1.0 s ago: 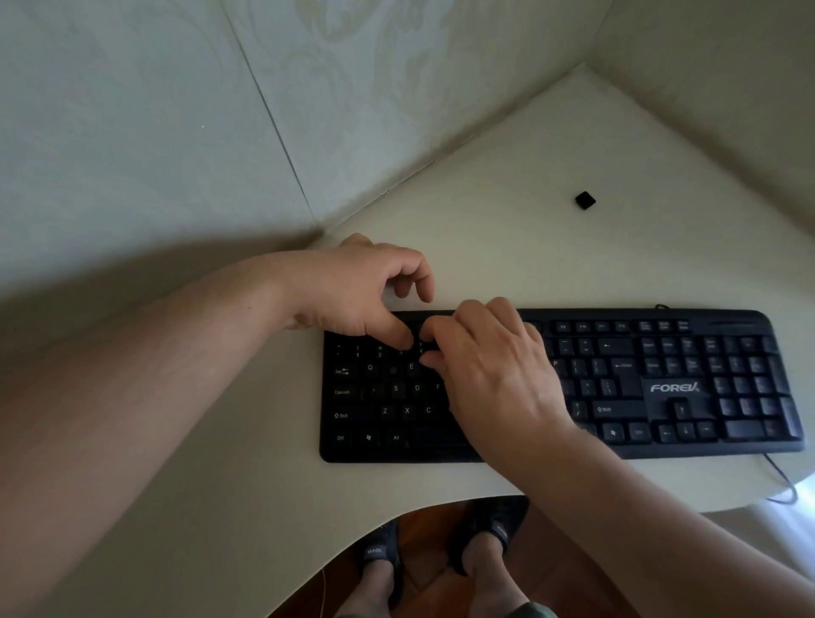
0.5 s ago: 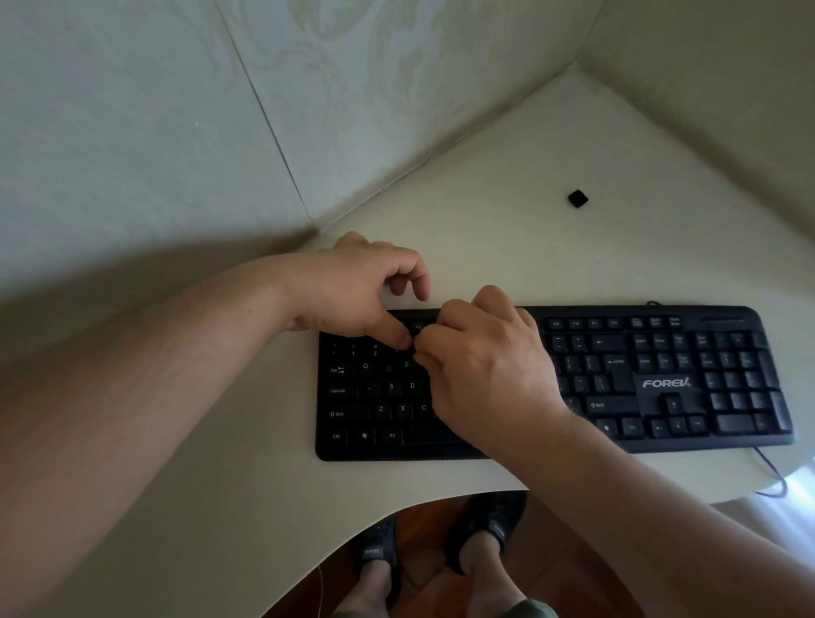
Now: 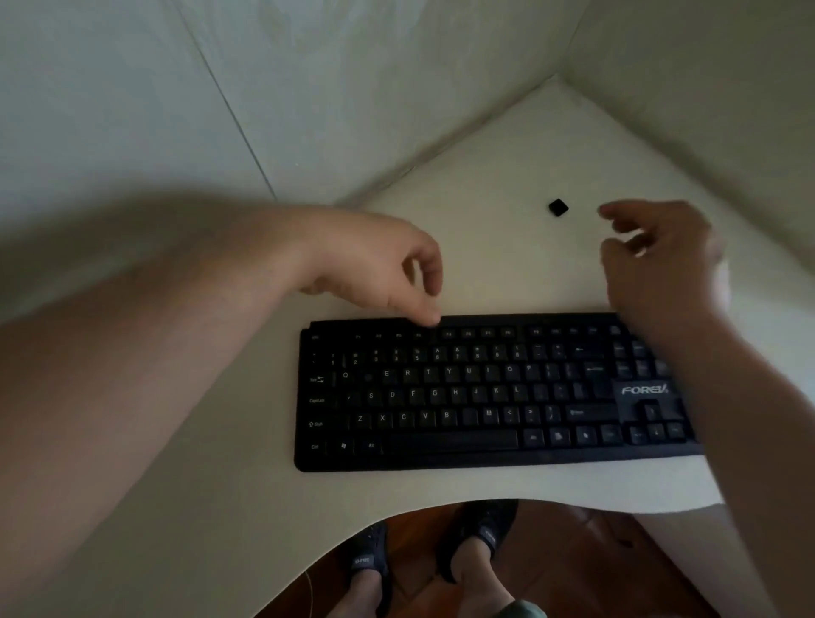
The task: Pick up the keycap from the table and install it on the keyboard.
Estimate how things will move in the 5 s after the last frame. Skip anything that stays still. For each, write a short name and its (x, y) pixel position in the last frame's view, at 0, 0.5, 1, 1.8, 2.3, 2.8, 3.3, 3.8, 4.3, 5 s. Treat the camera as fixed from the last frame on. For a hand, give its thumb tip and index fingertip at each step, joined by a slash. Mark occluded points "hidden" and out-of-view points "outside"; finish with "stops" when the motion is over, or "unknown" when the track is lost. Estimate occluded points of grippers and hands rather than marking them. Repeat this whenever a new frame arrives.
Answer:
small black keycap: (558, 208) (558, 208) (525, 237) (503, 275) (499, 287) (426, 316) (342, 368) (351, 382) hidden hidden
left hand: (439, 322)/(433, 296) (487, 247)/(513, 230) (498, 263)/(501, 226) (479, 272)/(485, 267) (474, 292)/(485, 287) (424, 303)/(431, 298) (355, 365)/(363, 305) (363, 365)/(376, 303) (364, 367)/(379, 298) (386, 492)/(402, 312)
right hand: (616, 240)/(600, 205) (543, 256)/(535, 237) (520, 247)/(503, 229) (501, 286)/(507, 255) (493, 305)/(490, 278) (428, 321)/(423, 312) (364, 388)/(360, 362) (365, 381)/(365, 372) (378, 374)/(378, 385) (658, 435)/(723, 359)

